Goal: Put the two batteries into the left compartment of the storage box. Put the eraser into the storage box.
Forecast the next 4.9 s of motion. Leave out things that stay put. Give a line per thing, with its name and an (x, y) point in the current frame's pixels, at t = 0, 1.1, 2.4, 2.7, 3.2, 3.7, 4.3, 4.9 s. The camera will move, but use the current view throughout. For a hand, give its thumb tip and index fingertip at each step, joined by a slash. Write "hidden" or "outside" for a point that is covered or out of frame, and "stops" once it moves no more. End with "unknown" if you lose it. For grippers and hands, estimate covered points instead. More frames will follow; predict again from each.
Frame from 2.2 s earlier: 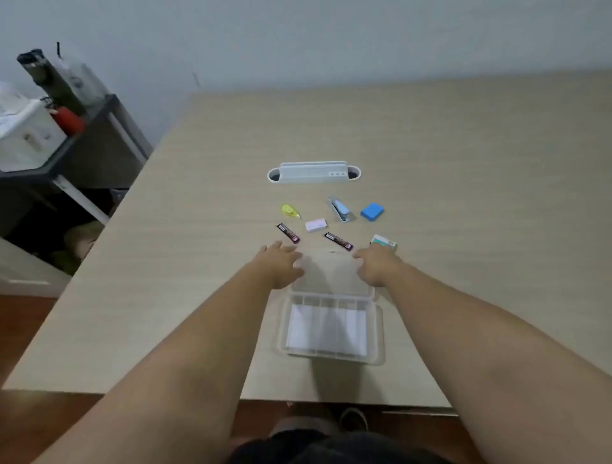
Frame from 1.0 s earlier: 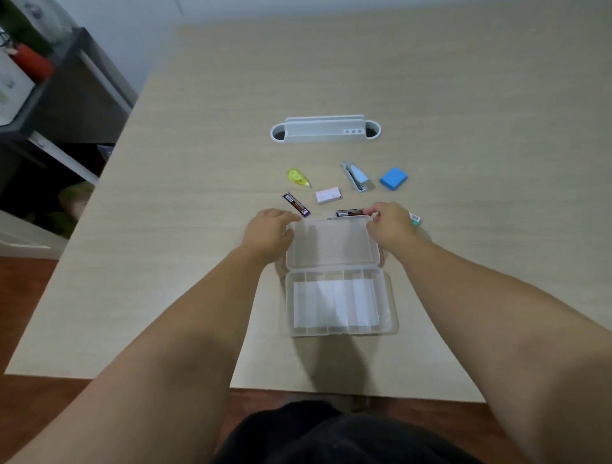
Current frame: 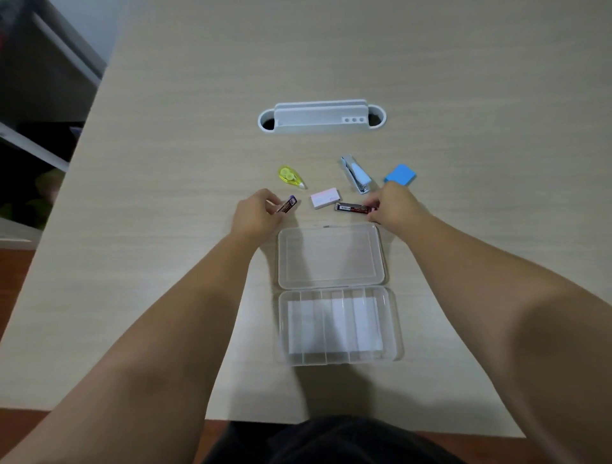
dark battery: (286, 206) (288, 331) stops
dark battery: (355, 208) (350, 252) (296, 332) stops
pale pink eraser: (325, 198) (325, 198) (325, 198) (325, 198) (333, 202) (316, 273) (313, 346) (311, 342)
green and white eraser: (419, 232) (419, 232) (419, 232) (414, 225) (411, 223) (396, 241) (369, 261) (310, 308)
left hand: (281, 215)/(279, 205) (281, 320)/(282, 295) (314, 258)/(319, 245) (334, 221)/(340, 208) (320, 204)/(339, 196) (326, 283)/(321, 260) (319, 334)/(312, 321) (312, 372)/(280, 289)
right hand: (374, 215)/(364, 209) (363, 246)/(359, 235) (391, 245)/(380, 239) (410, 230)/(406, 219) (400, 229)/(405, 207) (376, 239)/(388, 228) (353, 258)/(364, 244) (312, 297)/(306, 290)

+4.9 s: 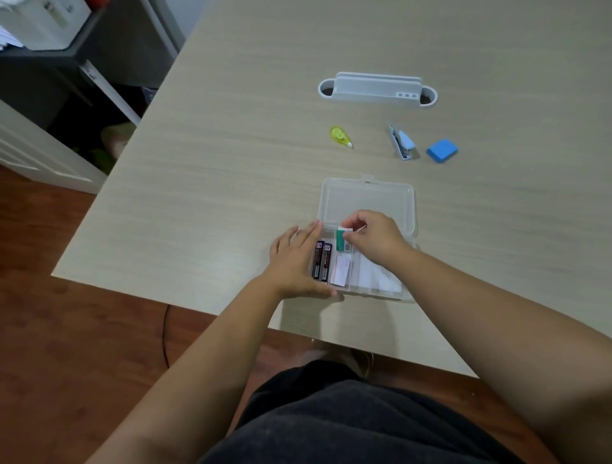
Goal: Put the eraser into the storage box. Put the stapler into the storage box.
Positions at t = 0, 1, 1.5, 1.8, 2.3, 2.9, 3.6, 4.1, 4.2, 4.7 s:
light blue stapler: (403, 143) (403, 143) (403, 140) (401, 142) (383, 181) (365, 247) (359, 259) stops
left hand: (338, 293)/(320, 221) (373, 165)/(372, 162) (391, 144)/(386, 143) (393, 146)/(396, 142) (378, 187)/(378, 168) (352, 281)/(340, 223) (351, 291)/(349, 234) (357, 270)/(348, 226) (357, 269)/(349, 226) (370, 202)/(372, 181)
right hand: (347, 232)/(343, 225) (421, 165)/(416, 155) (406, 143)/(410, 148) (410, 143)/(411, 153) (389, 181)/(386, 175) (373, 255)/(374, 238) (359, 267)/(362, 248) (364, 272)/(373, 257) (363, 271)/(371, 258) (418, 197)/(422, 194)

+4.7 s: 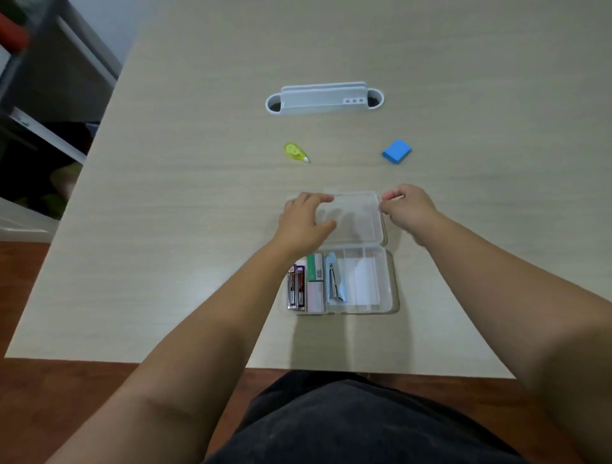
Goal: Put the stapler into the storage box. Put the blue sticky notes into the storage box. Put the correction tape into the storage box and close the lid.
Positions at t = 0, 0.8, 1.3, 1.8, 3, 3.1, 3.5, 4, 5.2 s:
blue sticky notes: (397, 151) (398, 153) (379, 171) (360, 264) (356, 279) stops
yellow-green correction tape: (296, 152) (296, 152) (296, 152) (296, 152) (296, 152) (296, 152) (296, 152) (294, 150) (384, 258)
left hand: (333, 220)/(331, 198) (387, 148)/(383, 138) (371, 175)/(357, 155) (344, 302)/(330, 234) (339, 308)/(326, 239) (339, 281)/(321, 227) (287, 188)/(282, 180) (286, 153)/(282, 139) (293, 228)/(277, 217)
right hand: (379, 207)/(382, 203) (390, 165)/(409, 149) (375, 184)/(385, 162) (366, 259)/(361, 249) (352, 258)/(364, 250) (354, 226)/(364, 229) (340, 168)/(337, 176) (302, 157)/(310, 151) (387, 248)/(381, 241)

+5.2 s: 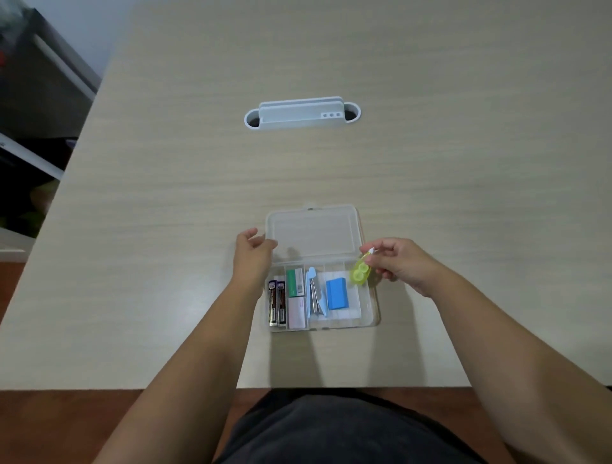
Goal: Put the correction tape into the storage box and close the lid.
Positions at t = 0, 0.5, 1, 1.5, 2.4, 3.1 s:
clear plastic storage box: (318, 275) (317, 275) (315, 280) (318, 297) (316, 278) (304, 184)
yellow-green correction tape: (362, 270) (357, 290) (356, 298) stops
left hand: (272, 243)/(257, 232) (265, 255)/(260, 236) (247, 242)/(261, 232) (295, 324)/(292, 284) (297, 301)/(301, 268) (286, 202)/(290, 179)
right hand: (365, 260)/(359, 253) (359, 282)/(351, 264) (385, 251)/(378, 256) (346, 323)/(347, 247) (341, 305)/(321, 273) (340, 204)/(312, 187)

